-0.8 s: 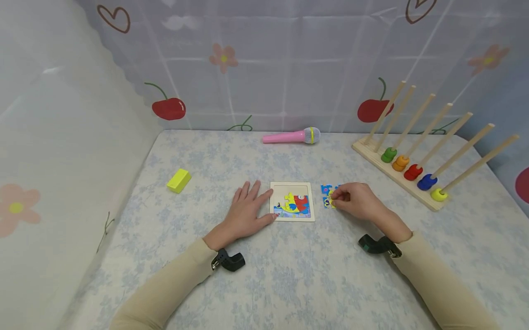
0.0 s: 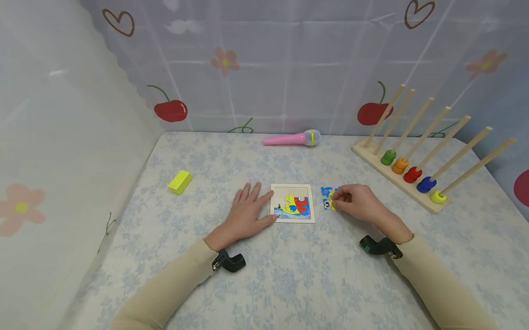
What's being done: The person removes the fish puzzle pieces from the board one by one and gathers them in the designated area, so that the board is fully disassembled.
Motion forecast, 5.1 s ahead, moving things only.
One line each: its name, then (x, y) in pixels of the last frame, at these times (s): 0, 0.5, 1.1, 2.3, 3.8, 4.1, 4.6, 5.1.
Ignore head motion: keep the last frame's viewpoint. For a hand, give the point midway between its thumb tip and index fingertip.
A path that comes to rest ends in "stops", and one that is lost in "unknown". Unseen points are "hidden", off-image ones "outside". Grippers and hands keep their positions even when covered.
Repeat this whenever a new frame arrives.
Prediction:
yellow fish-body puzzle piece: (291, 204) (291, 204) (291, 204) (291, 201) (291, 201) (296, 196) (336, 193) (347, 198)
right hand: (336, 203) (321, 191) (293, 200) (292, 202) (290, 202) (298, 193) (338, 188) (352, 196)

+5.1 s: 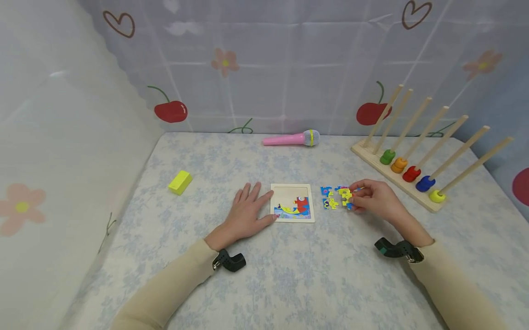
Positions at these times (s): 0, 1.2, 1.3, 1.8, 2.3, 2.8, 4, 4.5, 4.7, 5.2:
right hand: (352, 196) (350, 203) (350, 203) (350, 203) (351, 201) (350, 201) (301, 202) stops

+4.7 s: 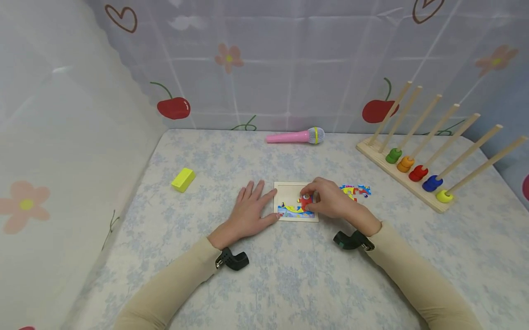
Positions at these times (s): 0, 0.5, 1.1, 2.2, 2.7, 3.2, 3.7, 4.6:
red fish-tail puzzle piece: (306, 201) (306, 200) (308, 199) (370, 196) (367, 203) stops
right hand: (306, 203) (307, 203) (309, 200) (371, 194) (370, 203) stops

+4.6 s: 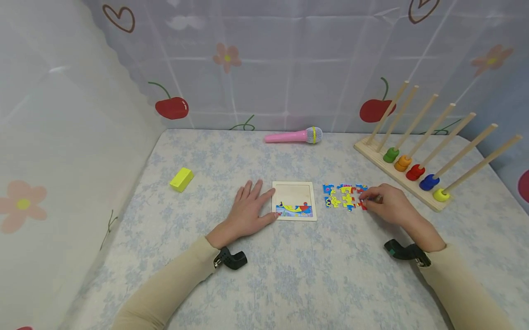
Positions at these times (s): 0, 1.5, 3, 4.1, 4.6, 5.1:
blue corner puzzle piece: (281, 211) (281, 211) (280, 209) (280, 208) (281, 207) (286, 199)
right hand: (363, 202) (364, 204) (282, 210) (281, 212) (281, 210) (287, 201)

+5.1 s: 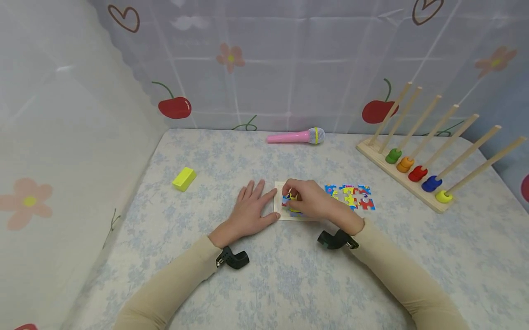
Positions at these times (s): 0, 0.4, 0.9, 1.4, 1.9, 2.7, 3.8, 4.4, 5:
blue corner puzzle piece: (288, 199) (313, 193) (337, 205) (338, 214) (336, 215) stops
right hand: (289, 201) (312, 194) (339, 204) (342, 213) (338, 214) (340, 217) (340, 215) (322, 207) (297, 210)

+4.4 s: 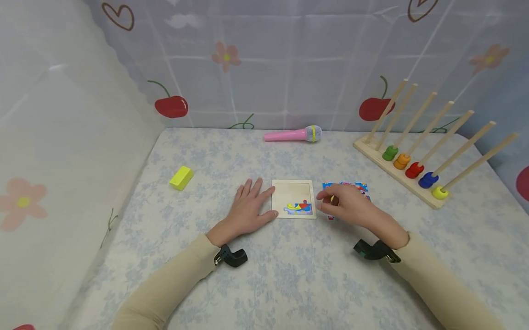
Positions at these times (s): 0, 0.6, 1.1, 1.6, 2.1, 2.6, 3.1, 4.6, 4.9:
yellow and blue edge puzzle piece: (293, 209) (293, 209) (292, 208) (292, 208) (292, 207) (293, 206) (321, 201) (348, 214) (347, 214)
right hand: (320, 205) (294, 208) (293, 210) (292, 211) (293, 209) (294, 205) (323, 199) (353, 215) (353, 215)

